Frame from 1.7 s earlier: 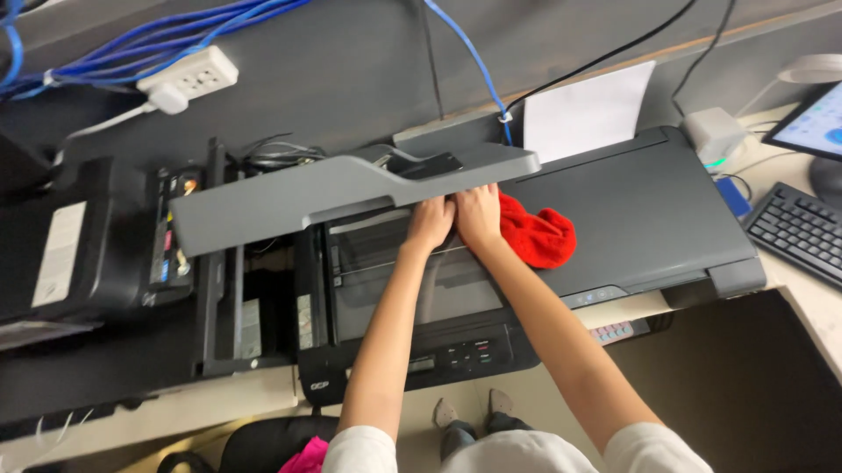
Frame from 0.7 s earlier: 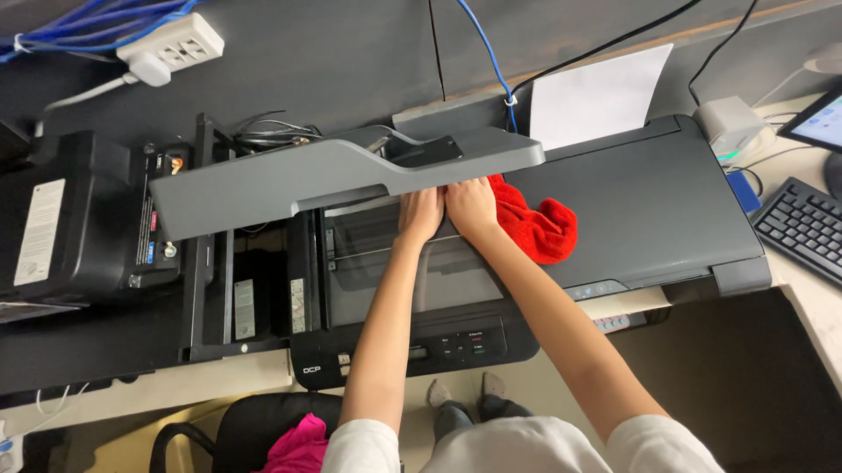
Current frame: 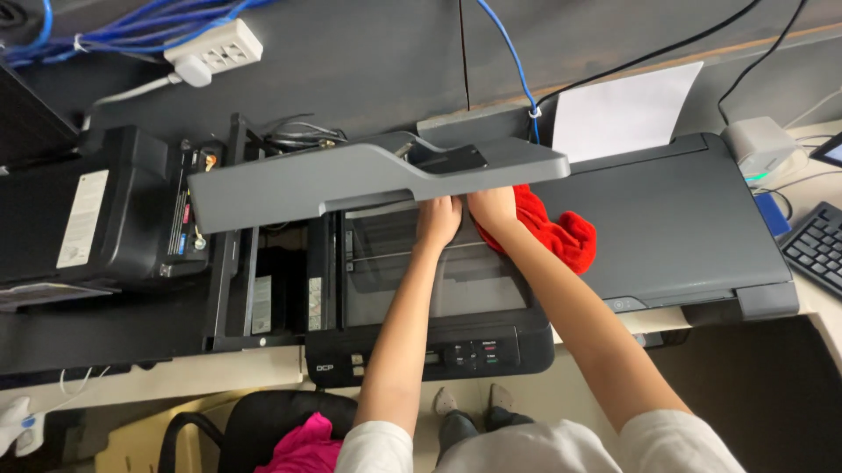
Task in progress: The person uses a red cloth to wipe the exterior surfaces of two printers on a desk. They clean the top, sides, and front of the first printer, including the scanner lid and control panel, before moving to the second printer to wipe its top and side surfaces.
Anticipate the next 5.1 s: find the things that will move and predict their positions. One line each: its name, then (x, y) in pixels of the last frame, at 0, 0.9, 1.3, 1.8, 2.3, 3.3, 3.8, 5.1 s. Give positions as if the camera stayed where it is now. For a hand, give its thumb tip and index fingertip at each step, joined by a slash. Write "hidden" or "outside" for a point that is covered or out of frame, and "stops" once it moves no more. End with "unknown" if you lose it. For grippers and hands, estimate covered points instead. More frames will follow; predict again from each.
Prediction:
red cloth: (553, 236) (553, 232) (567, 248) (569, 271) (515, 256) (482, 244) (480, 243) (454, 356)
left hand: (454, 195)/(449, 181) (454, 197)/(449, 187) (460, 197)/(453, 190) (457, 199)/(454, 191) (372, 226)/(378, 222) (337, 239)/(326, 224) (327, 242)/(328, 238) (337, 302)/(341, 293)
right hand: (466, 185)/(468, 184) (465, 184)/(473, 179) (495, 221)/(492, 196) (492, 208)/(505, 183) (430, 253)/(427, 222) (356, 203)/(356, 191) (411, 272)/(403, 243) (330, 363)/(334, 327)

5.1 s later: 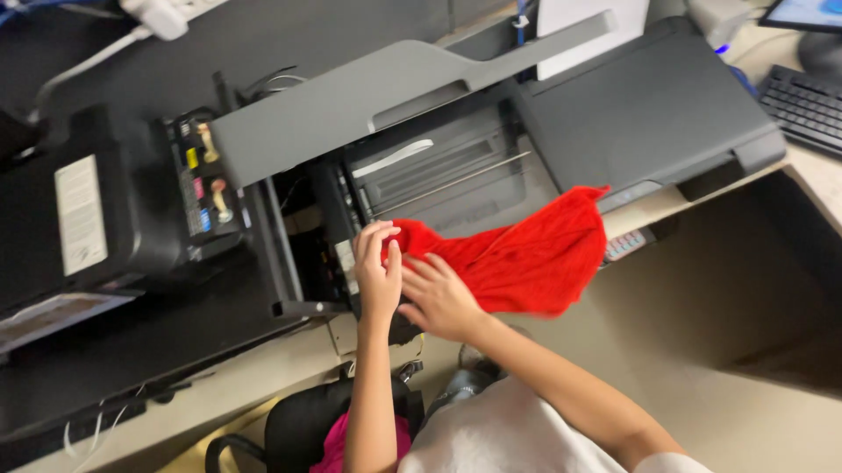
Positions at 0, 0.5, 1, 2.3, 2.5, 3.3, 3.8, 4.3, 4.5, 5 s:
red cloth: (520, 260) (519, 233) (508, 229) (462, 272) (476, 253) (410, 278) (513, 217) (562, 212) (566, 229) (563, 226)
left hand: (393, 243)/(395, 232) (370, 264)/(368, 253) (357, 270)/(352, 254) (343, 302)/(349, 282) (346, 325)/(355, 306) (383, 322)/(376, 305) (462, 271)/(449, 252) (466, 273)/(454, 254) (473, 284)/(465, 265) (487, 307)/(483, 292)
right hand: (401, 308)/(392, 273) (440, 228)/(432, 193) (425, 233)/(431, 190) (395, 316)/(376, 307) (425, 306)/(399, 288) (386, 326)/(365, 294) (482, 265)/(475, 223) (558, 214)/(565, 177) (572, 207)/(580, 175) (572, 251)/(568, 240)

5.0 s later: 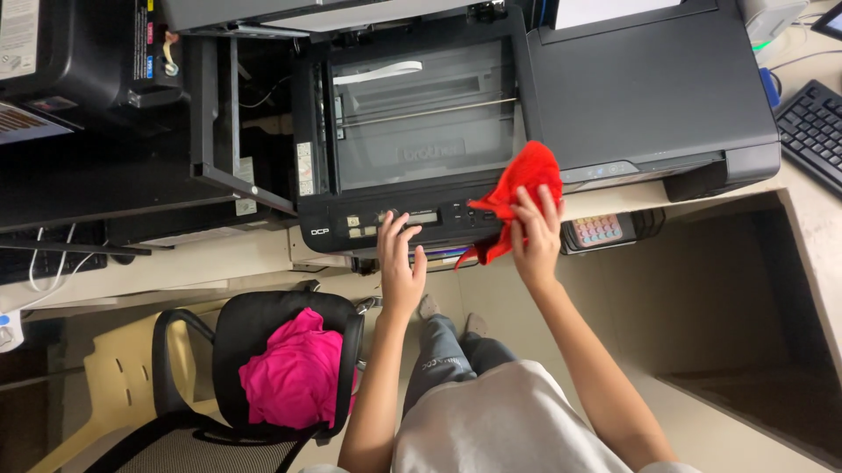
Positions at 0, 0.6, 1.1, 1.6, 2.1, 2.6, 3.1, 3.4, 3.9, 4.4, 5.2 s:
red cloth: (518, 191) (446, 231) (461, 202) (465, 187) (348, 227) (373, 246) (392, 218) (414, 209) (391, 223) (425, 263) (442, 264)
gray scanner lid: (355, 11) (355, 11) (355, 11) (355, 11) (355, 11) (355, 11) outside (371, 9) (377, 46) (389, 81) (400, 109)
left hand: (419, 247)/(418, 230) (394, 249)/(389, 232) (376, 247)/(381, 237) (346, 251)/(355, 247) (312, 262)/(321, 263) (291, 157)/(294, 145) (289, 36)/outside (305, 55)/outside (307, 101)/(283, 38) (336, 180)/(326, 125) (365, 209)/(345, 162)
right hand: (520, 218)/(518, 205) (396, 255)/(393, 243) (462, 221)/(477, 187) (432, 222)/(435, 188) (330, 269)/(313, 255) (366, 120)/(369, 128) (333, 94)/(336, 32) (352, 79)/(335, 47) (408, 123)/(392, 86) (418, 177)/(421, 130) (436, 204)/(434, 180)

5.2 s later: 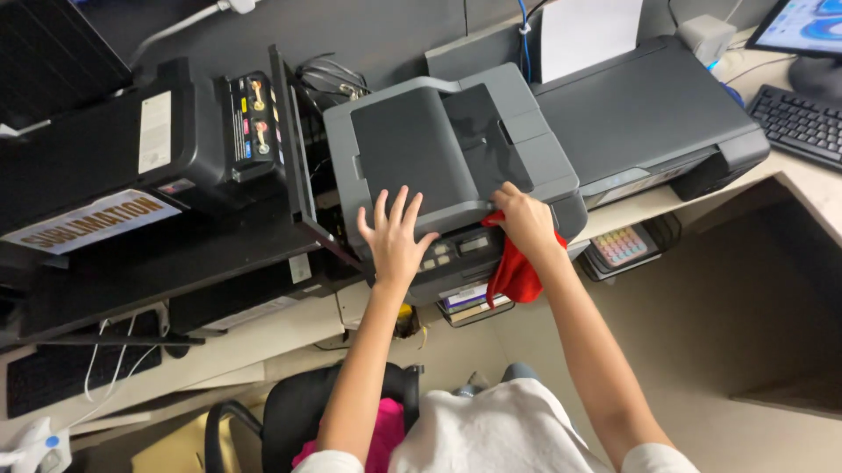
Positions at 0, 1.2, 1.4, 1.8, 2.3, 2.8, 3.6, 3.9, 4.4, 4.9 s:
red cloth: (516, 269) (497, 205) (532, 159) (541, 188) (521, 171) (520, 170) (526, 159) (543, 202) (507, 289) (527, 257)
left hand: (437, 236)/(419, 196) (477, 195)/(460, 176) (508, 167)/(490, 131) (484, 128)/(477, 109) (479, 127)/(479, 116) (479, 134)/(480, 123) (455, 217)/(460, 212) (464, 258)/(472, 254) (463, 263)/(460, 263) (460, 263)/(460, 259)
right hand: (498, 218)/(492, 198) (504, 231)/(514, 167) (562, 151)/(545, 124) (485, 133)/(469, 106) (462, 109)/(453, 88) (483, 91)/(482, 68) (492, 185)/(473, 165) (529, 241)/(510, 221) (511, 266)/(512, 239) (488, 271)/(479, 243)

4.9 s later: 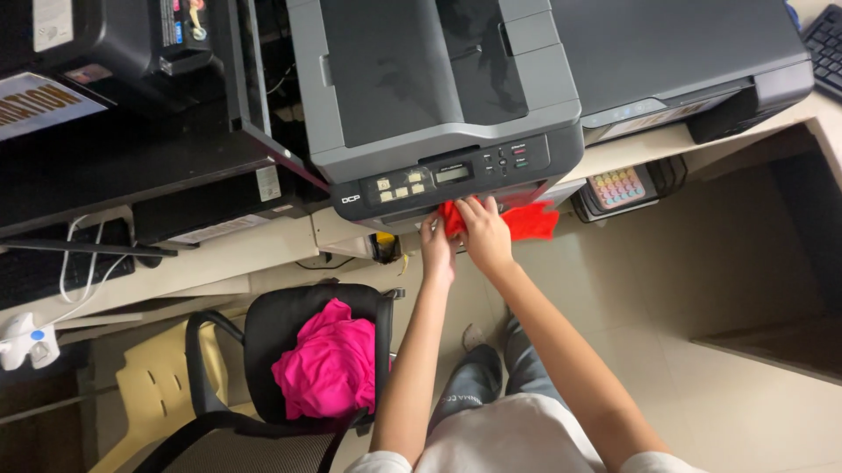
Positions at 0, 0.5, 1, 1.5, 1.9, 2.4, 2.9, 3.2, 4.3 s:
red cloth: (510, 221) (456, 247) (503, 222) (451, 217) (461, 214) (523, 208) (511, 203) (503, 252) (395, 232)
left hand: (438, 216)/(440, 211) (434, 221)/(436, 209) (442, 218)/(437, 205) (436, 235)/(439, 223) (460, 220)/(468, 210) (505, 224)/(512, 215) (497, 217)/(500, 203) (485, 215)/(491, 205) (387, 246)/(387, 232)
right hand: (464, 231)/(458, 198) (472, 252)/(465, 224) (457, 225)/(457, 198) (452, 226)/(449, 203) (470, 219)/(468, 198) (520, 221)/(530, 190) (503, 215)/(509, 192) (501, 212)/(504, 195) (413, 251)/(394, 231)

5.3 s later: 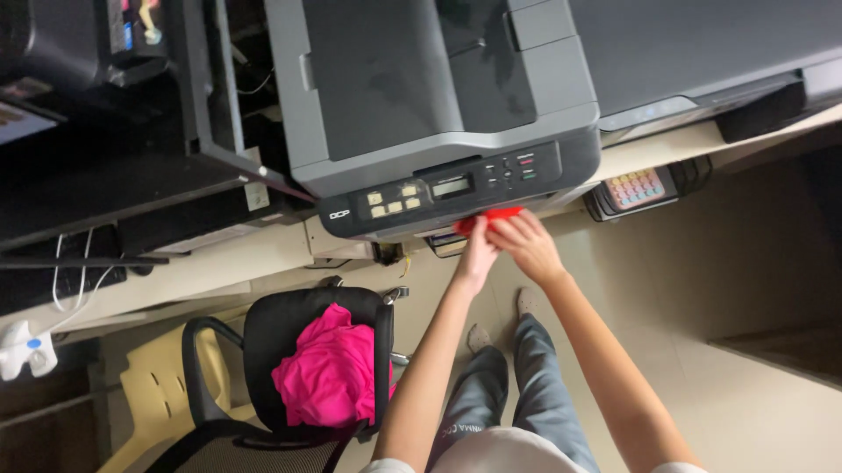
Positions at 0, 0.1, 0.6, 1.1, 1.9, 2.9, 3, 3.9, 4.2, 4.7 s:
red cloth: (489, 218) (518, 213) (540, 213) (579, 178) (563, 169) (380, 254) (339, 239) (290, 296) (166, 318) (102, 314)
left hand: (478, 217)/(498, 211) (511, 218)/(527, 219) (562, 243)/(560, 210) (600, 228)/(603, 213) (566, 218)/(563, 207) (361, 249)/(355, 241) (360, 239)/(368, 242) (241, 301)/(248, 288) (77, 319)/(59, 285) (12, 323)/outside
right hand: (506, 246)/(487, 230) (523, 241)/(513, 223) (527, 234)/(555, 207) (578, 193)/(553, 189) (561, 182)/(536, 186) (417, 256)/(403, 247) (402, 262)/(389, 251) (320, 259)/(354, 281) (195, 249)/(245, 256) (143, 297)/(138, 254)

